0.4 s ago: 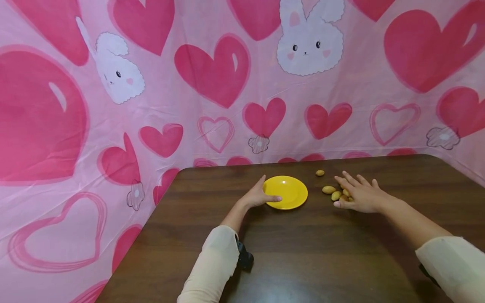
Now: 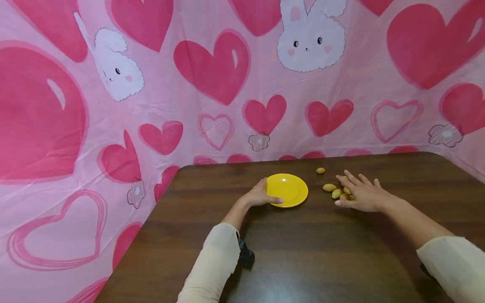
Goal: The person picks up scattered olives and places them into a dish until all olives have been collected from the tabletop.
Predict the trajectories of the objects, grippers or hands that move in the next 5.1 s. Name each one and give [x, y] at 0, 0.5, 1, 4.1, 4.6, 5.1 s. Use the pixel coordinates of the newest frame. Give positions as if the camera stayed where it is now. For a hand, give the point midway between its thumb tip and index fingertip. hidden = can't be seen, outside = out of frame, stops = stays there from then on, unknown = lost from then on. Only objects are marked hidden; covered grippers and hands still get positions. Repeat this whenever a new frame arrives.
right hand: [338, 191] [338, 189] [343, 168] unknown

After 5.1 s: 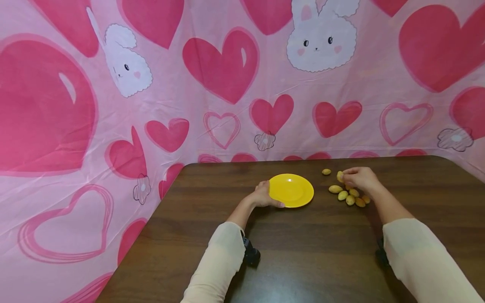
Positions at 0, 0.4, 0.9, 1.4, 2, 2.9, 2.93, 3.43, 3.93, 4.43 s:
yellow-green olive: [340, 177] [330, 175] [314, 175] [298, 178] [281, 180] [277, 187] stops
right hand: [344, 176] [333, 174] [317, 175] [300, 177] [283, 180] [278, 187] [278, 187] [278, 187] [286, 183] [302, 177]

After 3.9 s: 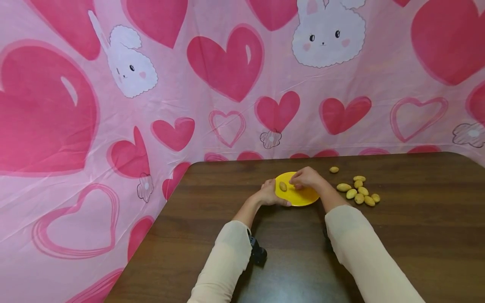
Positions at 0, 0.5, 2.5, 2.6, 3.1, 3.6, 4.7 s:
right hand: [292, 182] [308, 176] [369, 176] [368, 176] [368, 178] [368, 178] [358, 171]

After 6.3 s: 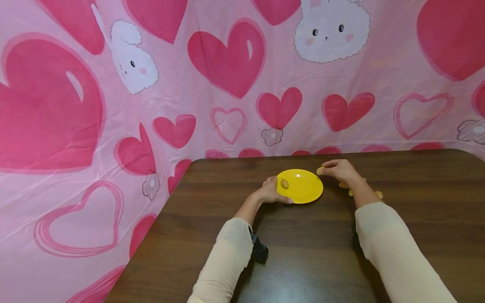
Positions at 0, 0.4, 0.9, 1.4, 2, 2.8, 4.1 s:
yellow-green olive: [321, 171] [310, 172] [298, 176] [292, 179] stops
right hand: [322, 169] [311, 171] [299, 174] [293, 177] [292, 179] [294, 177] [333, 153]

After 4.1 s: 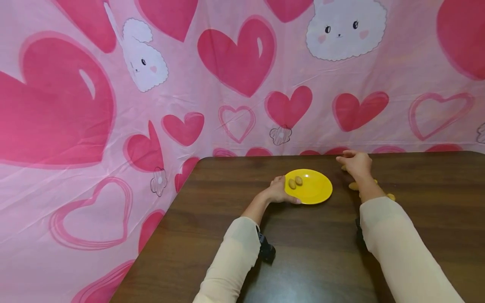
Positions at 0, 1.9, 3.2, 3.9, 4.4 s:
yellow-green olive: [344, 167] [344, 168] [340, 165] [323, 165] [311, 168]
right hand: [344, 154] [346, 168] [342, 164] [325, 164] [313, 167]

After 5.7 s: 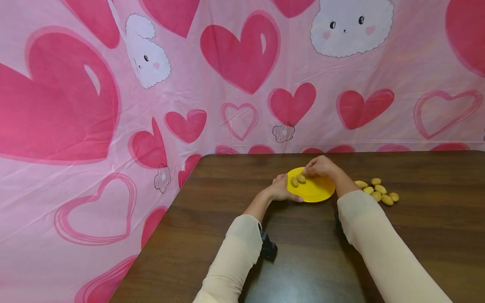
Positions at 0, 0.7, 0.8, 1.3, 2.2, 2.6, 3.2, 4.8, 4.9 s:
right hand: [306, 172] [307, 174] [307, 174] [310, 171] [345, 156] [359, 158] [379, 171] [372, 179] [371, 178]

